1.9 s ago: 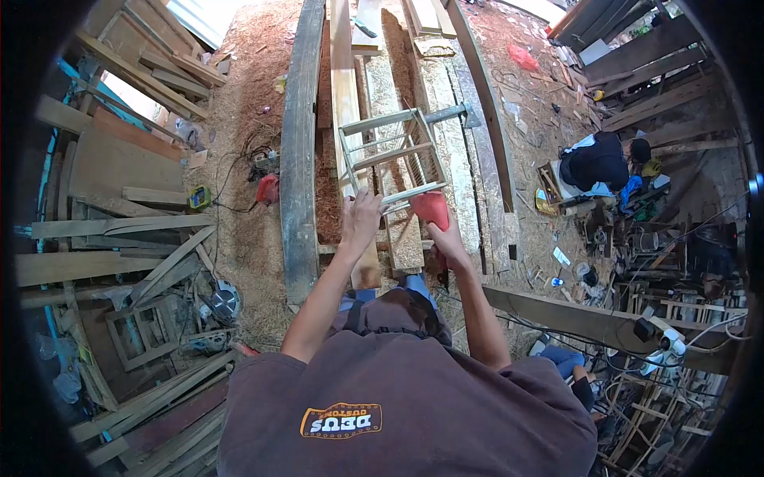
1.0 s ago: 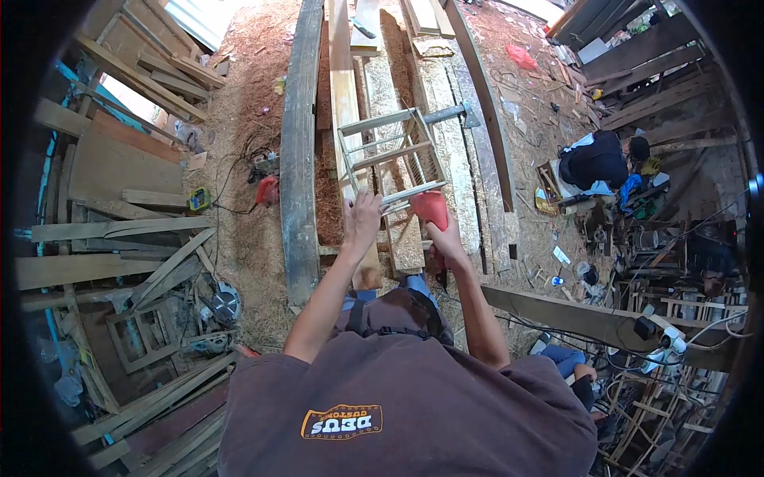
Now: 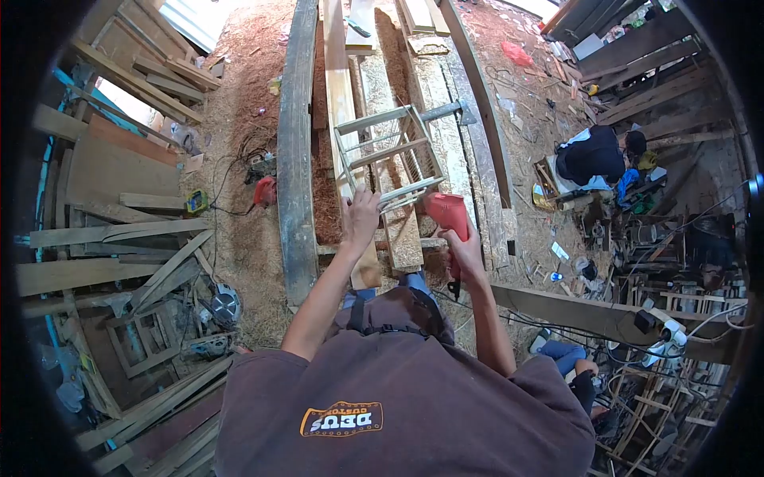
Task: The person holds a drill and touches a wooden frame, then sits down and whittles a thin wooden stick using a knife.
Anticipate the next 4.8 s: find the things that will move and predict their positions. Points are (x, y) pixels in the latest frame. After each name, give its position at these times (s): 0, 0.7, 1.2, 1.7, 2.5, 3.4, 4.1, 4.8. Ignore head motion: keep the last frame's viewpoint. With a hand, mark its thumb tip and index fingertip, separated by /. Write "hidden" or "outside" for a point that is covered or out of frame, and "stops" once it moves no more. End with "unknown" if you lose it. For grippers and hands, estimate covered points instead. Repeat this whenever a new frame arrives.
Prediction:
red electric drill: (449, 215) (474, 199) (483, 167) (474, 177) (474, 184) stops
wooden cage frame: (388, 159) (401, 156) (419, 157) (427, 158) (417, 157) (200, 271) (180, 277) (138, 313)
left hand: (382, 205)/(378, 195) (435, 194)/(431, 171) (462, 188)/(461, 162) (460, 189)/(461, 167) (454, 176)/(437, 160) (176, 310)/(187, 297) (167, 333)/(177, 331) (134, 342)/(142, 345)
right hand: (445, 233)/(451, 213) (477, 227)/(485, 198) (486, 184)/(486, 168) (479, 197)/(473, 180) (459, 171)/(462, 152) (292, 283)/(279, 251) (249, 253)/(248, 238) (157, 279)/(154, 277)

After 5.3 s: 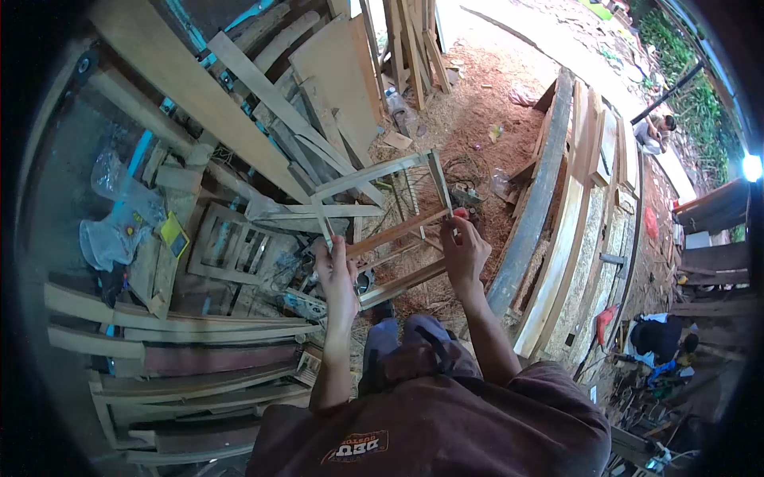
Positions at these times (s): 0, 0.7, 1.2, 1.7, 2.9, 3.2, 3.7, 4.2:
wooden cage frame: (384, 229) (473, 179) (516, 127) (541, 105) (596, 161) (603, 196) (600, 206) (609, 200)
left hand: (336, 238)/(341, 242) (478, 134)/(472, 141) (528, 80)/(524, 86) (550, 62)/(543, 65) (611, 104)/(613, 112) (627, 147)/(626, 154) (621, 164)/(625, 170) (617, 135)/(615, 138)
right hand: (446, 226)/(451, 223) (525, 188)/(530, 187) (569, 132)/(574, 131) (568, 101)/(574, 102) (618, 135)/(621, 136) (627, 181)/(629, 182) (624, 182)/(626, 185) (624, 144)/(630, 148)

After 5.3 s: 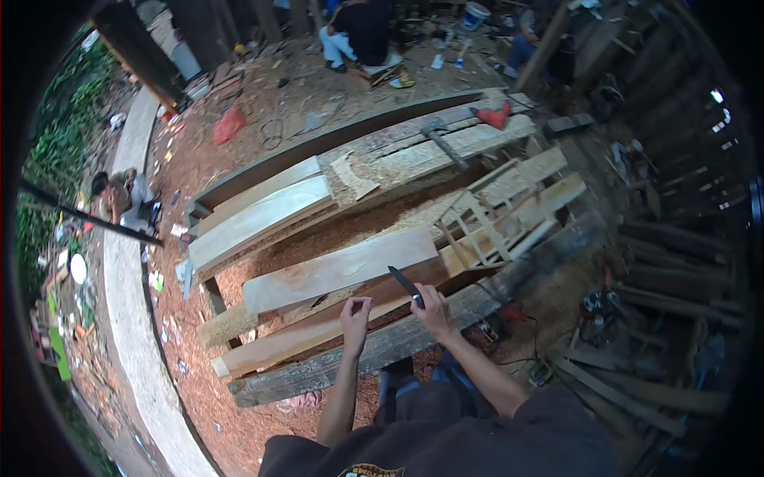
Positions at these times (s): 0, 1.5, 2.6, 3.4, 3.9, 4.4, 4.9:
knife with dark handle: (407, 286) (620, 333) (658, 228) (659, 207) (658, 186) (658, 177) (661, 173)
left hand: (369, 301)/(370, 301) (619, 316)/(616, 318) (653, 219)/(651, 220) (661, 195)/(659, 196) (653, 170)/(652, 171) (645, 164)/(643, 166) (655, 159)/(654, 160)
right hand: (417, 301)/(417, 284) (624, 342)/(626, 339) (664, 230)/(662, 232) (664, 209)/(662, 209) (662, 187)/(660, 188) (662, 173)/(659, 178) (664, 168)/(661, 172)

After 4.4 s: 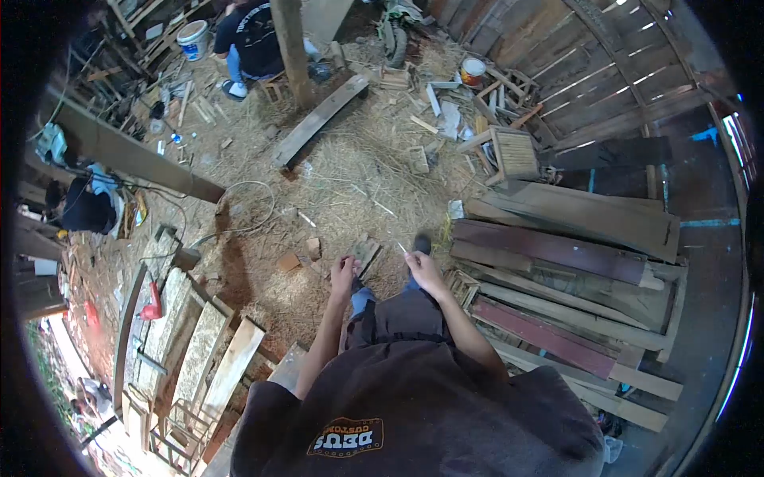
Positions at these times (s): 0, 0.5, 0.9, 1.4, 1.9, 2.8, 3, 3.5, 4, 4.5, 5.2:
knife with dark handle: (407, 254) (447, 203) (490, 166) (469, 183) (454, 193) (503, 108) (488, 120) (415, 274) (391, 404) (323, 437) (237, 470)
thin wooden stick: hidden (469, 181) (469, 181) (469, 181) (465, 181) (447, 74) (429, 104) (341, 281) (329, 412) (264, 436) outside
left hand: (351, 256)/(353, 254) (397, 205)/(399, 204) (454, 167)/(453, 170) (449, 177)/(450, 178) (443, 175)/(444, 175) (482, 101)/(479, 100) (462, 139)/(455, 137) (400, 297)/(391, 290) (395, 397)/(390, 389) (330, 429)/(332, 424) (267, 475)/(265, 468)
right hand: (407, 255)/(409, 257) (443, 200)/(441, 207) (486, 163)/(485, 169) (467, 182)/(470, 182) (453, 190)/(458, 190) (493, 110)/(491, 99) (484, 127)/(480, 114) (420, 279)/(405, 265) (403, 401)/(383, 385) (328, 434)/(304, 423) (238, 469)/(227, 457)

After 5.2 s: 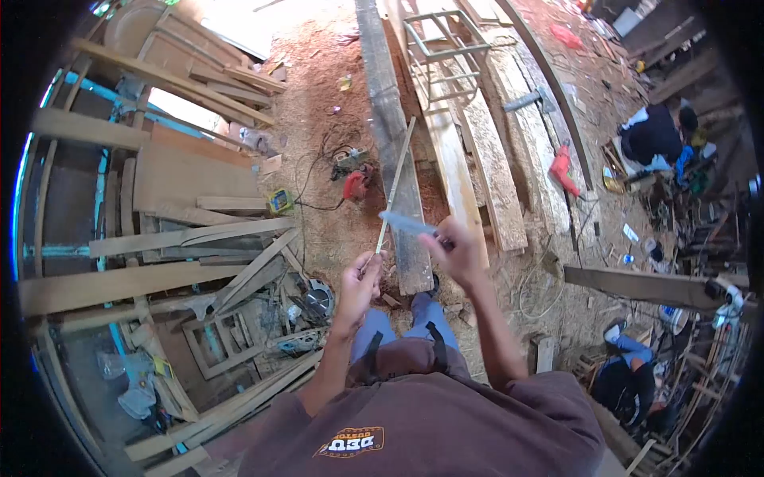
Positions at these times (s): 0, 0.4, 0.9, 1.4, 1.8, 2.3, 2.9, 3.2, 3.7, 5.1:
knife with dark handle: (417, 228) (323, 246) (240, 193) (336, 109) (290, 85) (313, 53) (299, 24) (286, 6) outside outside
thin wooden stick: (394, 191) (346, 194) (245, 148) (253, 133) (293, 69) (322, 18) (313, 4) outside outside outside
left hand: (379, 259)/(386, 255) (335, 256)/(342, 253) (237, 200)/(244, 200) (235, 169)/(245, 171) (281, 100)/(290, 100) (298, 57)/(297, 63) (289, 25)/(296, 27) (270, 15)/(276, 17) outside outside
right hand: (420, 240)/(442, 239) (327, 255)/(351, 244) (239, 200)/(259, 189) (332, 119)/(345, 129) (291, 88)/(304, 91) (314, 58)/(333, 54) (296, 25)/(306, 25) (283, 6)/(284, 7) outside outside

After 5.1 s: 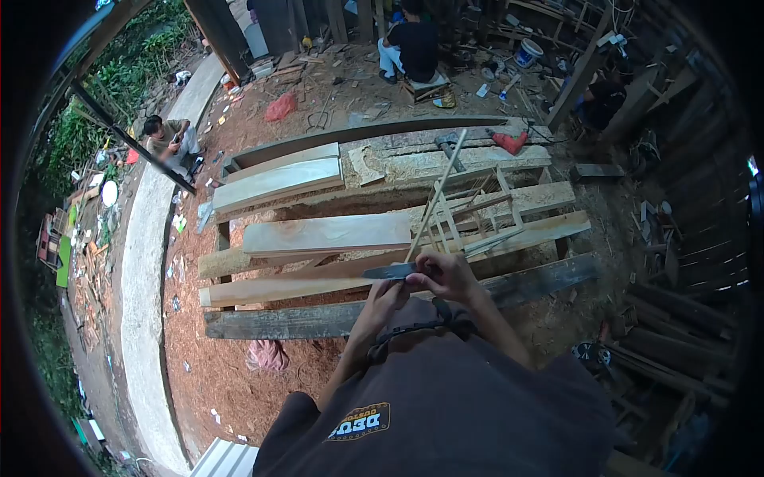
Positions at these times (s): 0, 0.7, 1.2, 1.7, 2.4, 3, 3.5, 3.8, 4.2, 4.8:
knife with dark handle: (398, 271) (379, 233) (440, 168) (386, 239) (371, 268) (303, 338) outside outside outside (344, 451)
thin wooden stick: (434, 199) (411, 172) (393, 213) (411, 173) (402, 199) (266, 323) (260, 455) outside outside (377, 442)
left hand: (403, 280)/(405, 288) (386, 248)/(390, 257) (375, 258)/(383, 264) (384, 245)/(387, 254) (379, 278)/(384, 278) (301, 374)/(312, 373) (329, 476)/(330, 471) outside (357, 470)/(356, 465) (393, 401)/(394, 409)
right hand: (409, 279)/(422, 268) (388, 247)/(398, 240) (444, 177)/(452, 182) (393, 243)/(405, 235) (379, 276)/(390, 263) (304, 337)/(311, 321) outside/(312, 472) outside (355, 474)/(345, 475) (342, 444)/(336, 443)

